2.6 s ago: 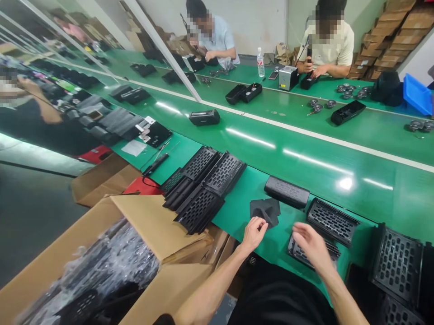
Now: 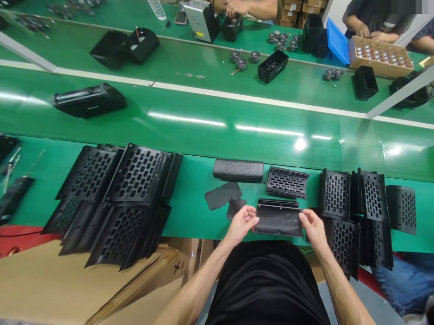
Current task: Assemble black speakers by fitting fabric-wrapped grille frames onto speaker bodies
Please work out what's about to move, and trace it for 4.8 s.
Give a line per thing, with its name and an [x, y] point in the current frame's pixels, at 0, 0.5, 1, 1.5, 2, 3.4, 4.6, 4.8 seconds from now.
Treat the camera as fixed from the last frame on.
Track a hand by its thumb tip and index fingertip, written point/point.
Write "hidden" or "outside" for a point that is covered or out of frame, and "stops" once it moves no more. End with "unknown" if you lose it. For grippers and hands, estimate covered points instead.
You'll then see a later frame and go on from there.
black fabric sheet: [278, 221] [275, 216] [284, 210] stops
black fabric sheet: [235, 209] [235, 209] [234, 203] [257, 220] [271, 214] [289, 176] [289, 188] [287, 193]
black grille frame: [278, 220] [276, 216] [280, 212] stops
black grille frame: [288, 182] [288, 182] [288, 182] [288, 182] [288, 182] [289, 178] [287, 190] [285, 194]
left hand: [260, 218]/[255, 213] [260, 216]/[258, 211] [239, 212]/[238, 214] [243, 219]/[237, 223] [264, 218]/[259, 215] [273, 167]/[271, 162] [274, 177]/[270, 176] [271, 179]/[269, 179]
right hand: [299, 213]/[299, 214] [293, 210]/[296, 210] [293, 211]/[297, 210] [262, 212]/[257, 216] [283, 204]/[279, 204] [305, 176]/[309, 175] [309, 184]/[310, 190] [307, 188]/[309, 193]

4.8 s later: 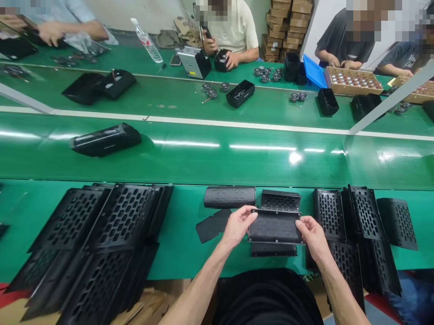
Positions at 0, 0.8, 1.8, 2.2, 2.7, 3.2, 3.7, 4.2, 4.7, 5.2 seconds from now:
black fabric sheet: [275, 227] [272, 251] [272, 245] [269, 247] [269, 247] [269, 247] [269, 247] [269, 247] [269, 247] hidden
black fabric sheet: [213, 226] [213, 226] [213, 226] [213, 221] [232, 228] [258, 232] [280, 204] [276, 208] [270, 232] [263, 251]
black grille frame: [275, 227] [272, 250] [272, 243] [269, 247] [269, 247] [269, 247] [269, 247] [269, 247] [269, 247] hidden
black grille frame: [281, 201] [281, 201] [281, 201] [281, 201] [281, 201] [281, 201] [280, 203] [276, 207] [270, 232] [264, 249]
left hand: [258, 214]/[257, 212] [253, 244]/[255, 231] [253, 239]/[252, 235] [220, 225]/[219, 229] [227, 244]/[228, 251] [239, 227]/[241, 228] [268, 194]/[267, 186] [262, 191]/[260, 191] [242, 231]/[244, 218] [219, 273]/[226, 235]
right hand: [295, 220]/[299, 223] [291, 245]/[294, 246] [290, 238]/[290, 238] [285, 239]/[287, 237] [226, 240]/[232, 230] [260, 225]/[262, 227] [293, 198]/[299, 197] [297, 195]/[299, 196] [286, 225]/[288, 218] [281, 242]/[281, 231]

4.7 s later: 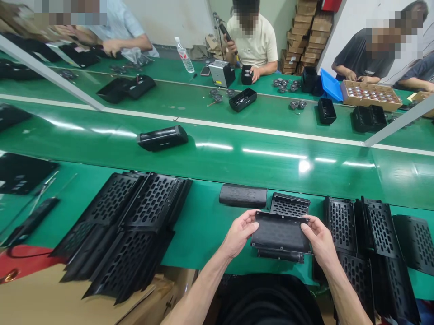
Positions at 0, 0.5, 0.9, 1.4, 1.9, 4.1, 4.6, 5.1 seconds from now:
black fabric sheet: [281, 232] [266, 255] [262, 256] [260, 252] [250, 254] hidden hidden outside
black grille frame: [281, 232] [274, 248] [272, 248] [269, 245] [265, 244] hidden hidden [180, 248]
left hand: [260, 223]/[261, 213] [240, 255]/[246, 225] [235, 261]/[242, 228] [234, 253]/[241, 227] [226, 248]/[233, 226] unknown
right hand: [300, 223]/[301, 218] [295, 238]/[294, 229] [290, 236]/[289, 229] [290, 235]/[286, 228] [281, 235]/[280, 229] unknown

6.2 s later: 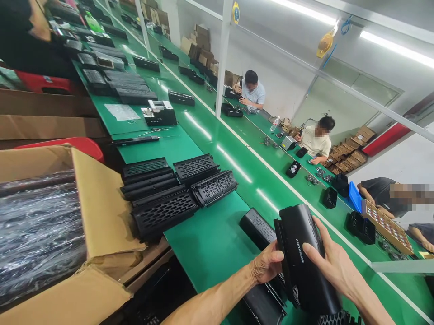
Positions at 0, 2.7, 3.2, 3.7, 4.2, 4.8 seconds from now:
black grille frame: [283, 260] hidden hidden [294, 241] [302, 266] [309, 275]
black speaker body: [307, 258] [324, 268] [307, 261] [292, 255] [302, 268] [309, 277]
left hand: [285, 256]/[301, 240] [287, 251]/[294, 211] [289, 271]/[296, 240] [282, 271]/[276, 221] [282, 262]/[282, 227] [289, 270]/[288, 234]
right hand: [305, 242]/[310, 218] [343, 300]/[353, 266] unknown

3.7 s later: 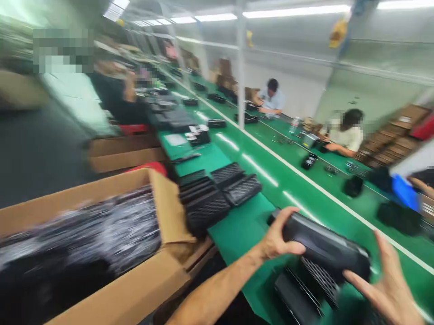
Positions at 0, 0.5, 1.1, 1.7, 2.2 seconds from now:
black grille frame: [324, 233] [339, 263] [349, 274] [344, 272] [329, 283]
black speaker body: [323, 247] [339, 265] [349, 276] [343, 273] [330, 280]
left hand: [313, 261]/[304, 214] [313, 255]/[311, 222] [322, 263]/[320, 230] [323, 261]/[317, 231] [310, 257]/[307, 238]

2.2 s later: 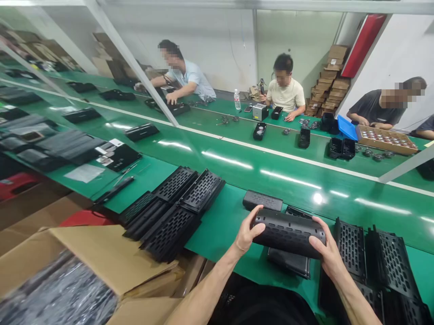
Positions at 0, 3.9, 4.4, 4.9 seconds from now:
right hand: [313, 237]/[313, 218] [159, 306]/[160, 301] [194, 286]/[194, 283] [178, 292]/[181, 296]

